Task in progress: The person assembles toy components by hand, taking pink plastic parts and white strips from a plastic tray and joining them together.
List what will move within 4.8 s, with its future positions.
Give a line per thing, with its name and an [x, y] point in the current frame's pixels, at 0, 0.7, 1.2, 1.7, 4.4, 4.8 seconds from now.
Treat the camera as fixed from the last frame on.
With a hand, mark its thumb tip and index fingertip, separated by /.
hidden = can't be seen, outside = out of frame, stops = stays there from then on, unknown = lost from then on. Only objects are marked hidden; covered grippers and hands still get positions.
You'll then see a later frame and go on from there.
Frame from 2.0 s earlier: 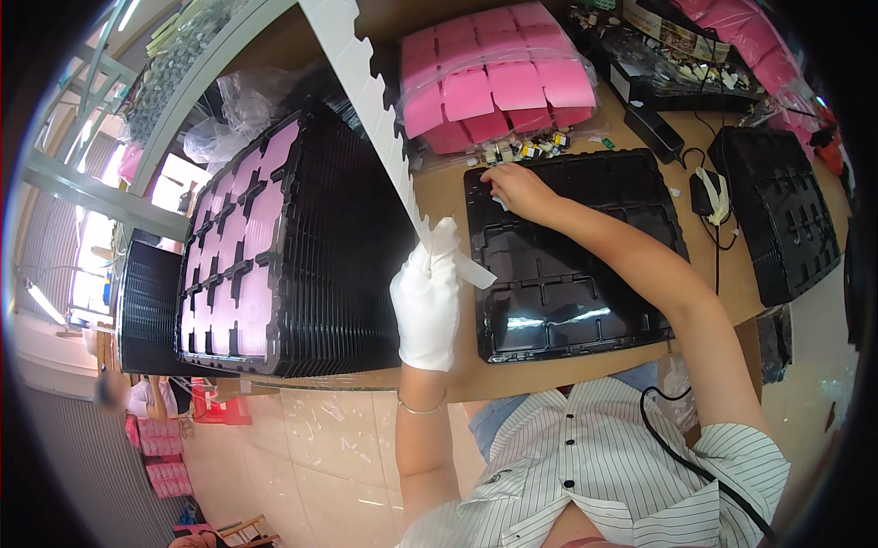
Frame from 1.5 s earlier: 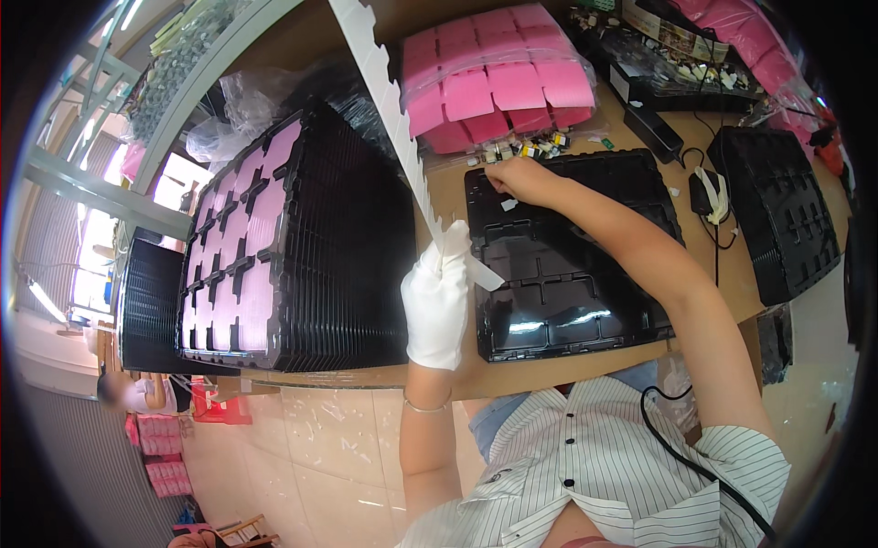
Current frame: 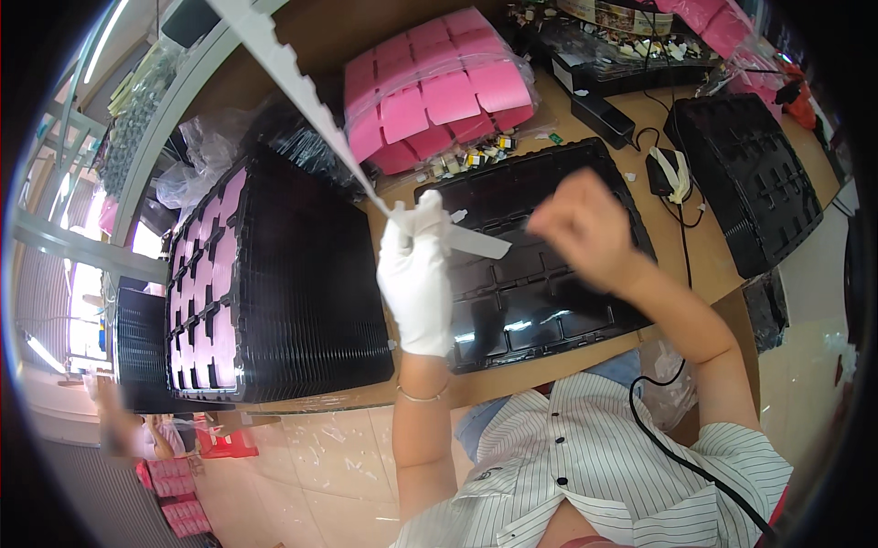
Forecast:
long white notched strip: [313, 110] [299, 105] [312, 105] [334, 121] [499, 139] [499, 139]
left hand: [436, 203]/[443, 204] [438, 212]/[446, 220] [422, 204]/[422, 192] [429, 216]/[432, 207] [426, 319]/[423, 315] [457, 330]/[453, 326]
right hand: [548, 214]/[550, 207] [587, 172]/[589, 172] [466, 225]/[466, 226] [462, 234]/[468, 231] [517, 337]/[511, 330] [512, 338]/[510, 329]

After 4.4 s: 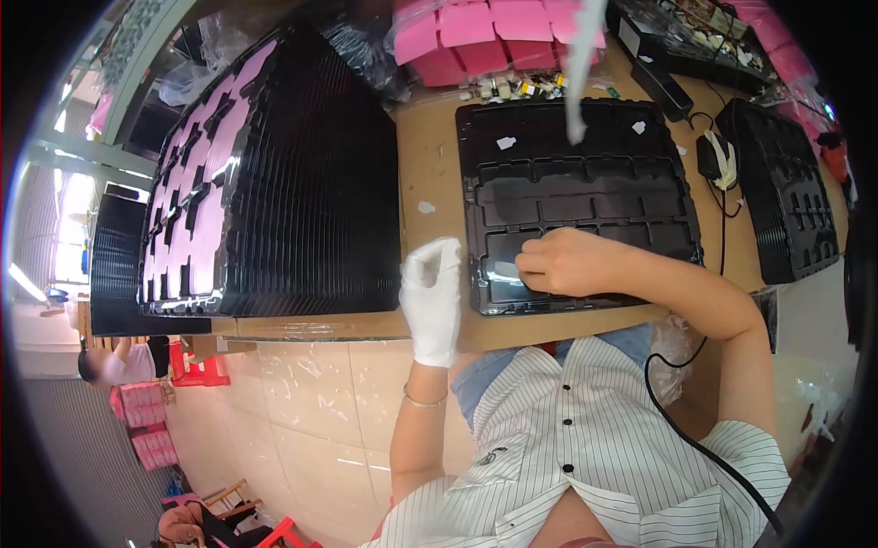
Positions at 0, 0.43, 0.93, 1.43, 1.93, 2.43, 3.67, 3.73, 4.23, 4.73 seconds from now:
short translucent backing strip: [505, 270] [512, 271] [573, 211] [516, 274] [515, 271] [675, 240] [667, 240] [667, 240] [731, 268] hidden
left hand: [453, 245]/[448, 240] [480, 265]/[474, 260] [478, 269]/[474, 263] [480, 271]/[476, 264] [481, 271]/[479, 264] [476, 272]/[473, 265] [467, 270]/[464, 265] [466, 271]/[464, 266] [466, 273]/[464, 268] [484, 275]/[471, 249]
right hand: [544, 283]/[539, 274] [541, 283]/[540, 272] [590, 230]/[587, 220] [547, 297]/[533, 285] [540, 274]/[535, 270] [680, 266]/[681, 256] [670, 264]/[671, 235] [670, 268]/[670, 238] [744, 265]/[739, 271] [735, 345]/[740, 348]

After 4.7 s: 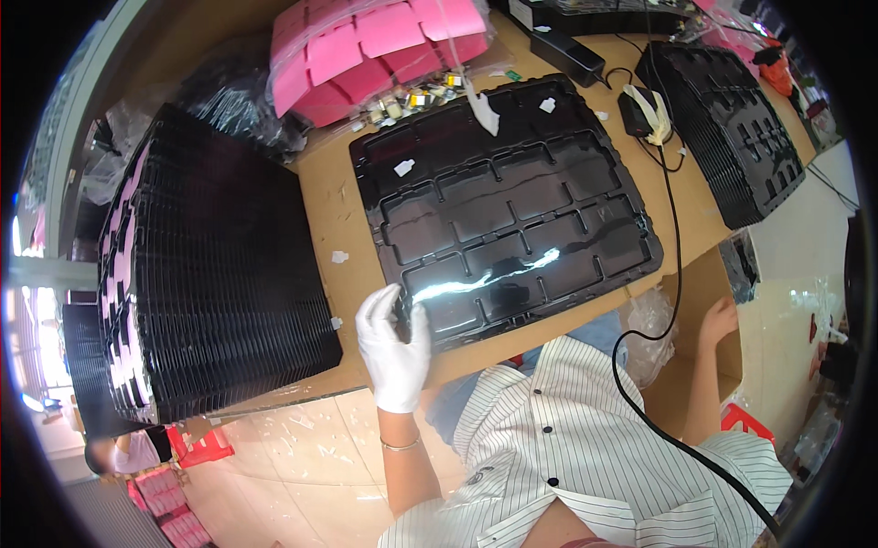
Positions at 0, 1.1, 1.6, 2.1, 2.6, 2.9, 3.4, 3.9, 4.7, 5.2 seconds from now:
small white adhesive tab: [403, 167] [403, 167] [403, 167] [403, 167] [403, 167] [417, 163] [420, 164] [407, 172] [701, 276] hidden
small white adhesive tab: [547, 104] [564, 101] [570, 101] hidden hidden hidden hidden hidden hidden hidden
left hand: [420, 306]/[398, 284] [390, 191]/[394, 180] [391, 194]/[397, 180] [397, 194]/[400, 183] [397, 195]/[402, 185] [398, 193]/[403, 183] [398, 194]/[404, 184] [396, 195]/[401, 184] [391, 196]/[392, 184] [398, 174]/[401, 160]
right hand: [722, 298]/[728, 299] [566, 96]/[573, 96] [558, 101]/[561, 97] [439, 138]/[446, 136] [435, 146]/[443, 140] [432, 151]/[439, 145] [443, 146]/[446, 140] [424, 159]/[426, 154] [707, 271]/[705, 266] [639, 109]/[648, 106]

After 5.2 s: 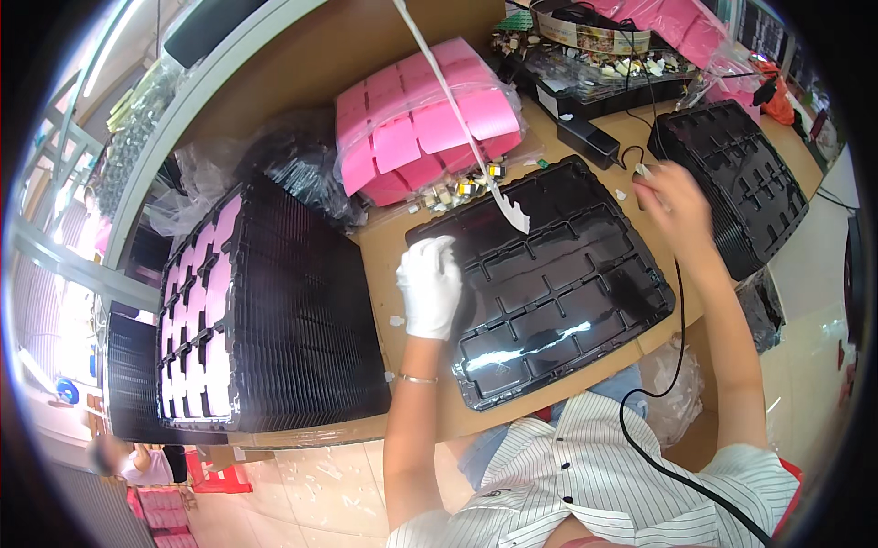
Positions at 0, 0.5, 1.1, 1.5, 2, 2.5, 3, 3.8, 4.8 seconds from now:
pink slotted sheet: hidden [422, 106] [427, 99] [423, 92] [448, 135] [519, 236] [549, 273] [549, 277] [543, 278]
left hand: [445, 254]/[448, 243] [460, 254]/[465, 240] [494, 173]/[500, 161] [458, 150]/[435, 117] [446, 164]/[420, 138] [427, 292]/[438, 281] [491, 362]/[450, 335] [472, 263]/[459, 244] [502, 374]/[436, 336]
right hand: [641, 190]/[648, 186] [507, 131]/[495, 109] [498, 122]/[499, 117] [463, 62]/[460, 61] [550, 202]/[547, 194] [634, 252]/[629, 244] [643, 304]/[642, 297] [581, 200]/[572, 182] [644, 298]/[641, 241]

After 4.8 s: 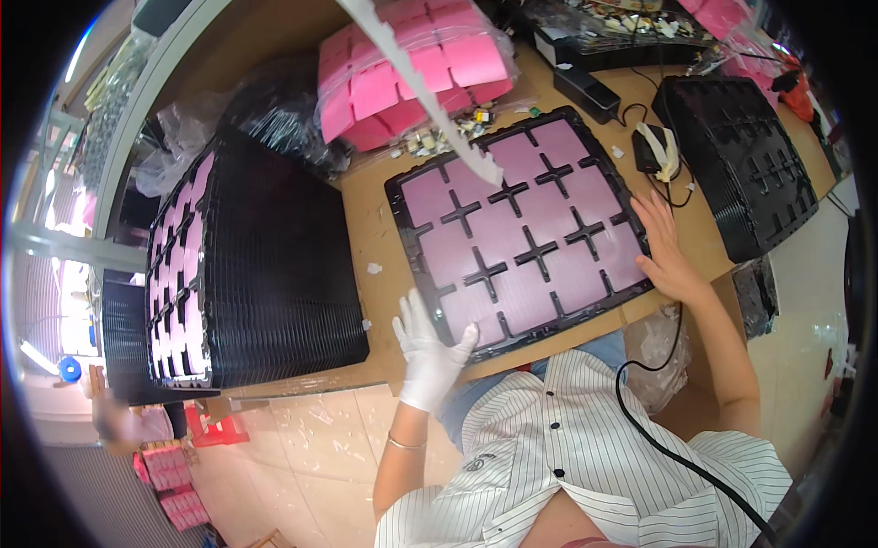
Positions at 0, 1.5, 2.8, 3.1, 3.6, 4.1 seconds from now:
long white notched strip: [418, 89] [418, 89] [362, 61] [323, 62] [317, 112] [256, 128]
black plastic tray: [519, 236] [195, 284] [180, 270] stops
pink slotted sheet: [519, 233] [192, 282] [175, 269] stops
left hand: [475, 329]/[408, 289] [142, 360]/[143, 352] [391, 230]/[357, 210] [437, 206]/[444, 186] [382, 192]/[390, 199] [335, 211]/[343, 208]
right hand: [626, 263]/[627, 203] [658, 230]/[650, 198] [458, 209]/[455, 199] [459, 236]/[466, 238] [437, 238]/[447, 244] [428, 221]/[432, 207]

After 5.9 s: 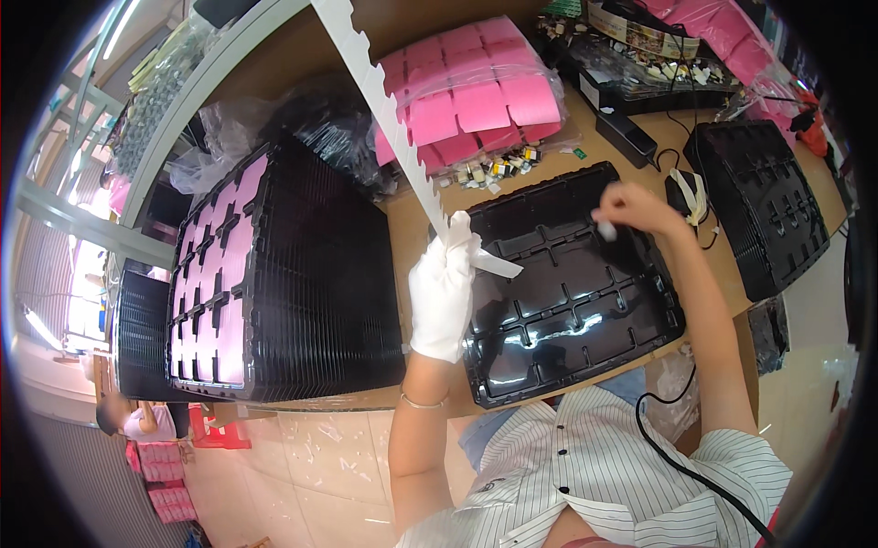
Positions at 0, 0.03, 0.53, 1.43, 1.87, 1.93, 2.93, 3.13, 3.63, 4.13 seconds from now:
long white notched strip: [384, 116] [384, 116] [415, 122] [371, 110] [412, 114] [442, 118] [397, 180] [402, 171] [399, 177] [456, 151]
small white adhesive tab: hidden hidden hidden hidden [494, 230] [497, 234] [518, 311] [505, 344] stops
left hand: [460, 229]/[467, 222] [459, 229]/[466, 222] [483, 229]/[480, 215] [458, 216]/[460, 239] [481, 210]/[475, 213] [482, 208]/[474, 214] [454, 245]/[453, 277] [461, 242]/[462, 272] [466, 253]/[469, 276] [544, 256]/[527, 263]
right hand: [595, 219]/[608, 221] [597, 231]/[611, 236] [510, 247]/[510, 239] [601, 197]/[609, 190] [502, 239]/[502, 229] [502, 242]/[504, 233] [521, 323]/[525, 310] [510, 343]/[508, 334] [535, 301]/[529, 272] [574, 311]/[566, 302]

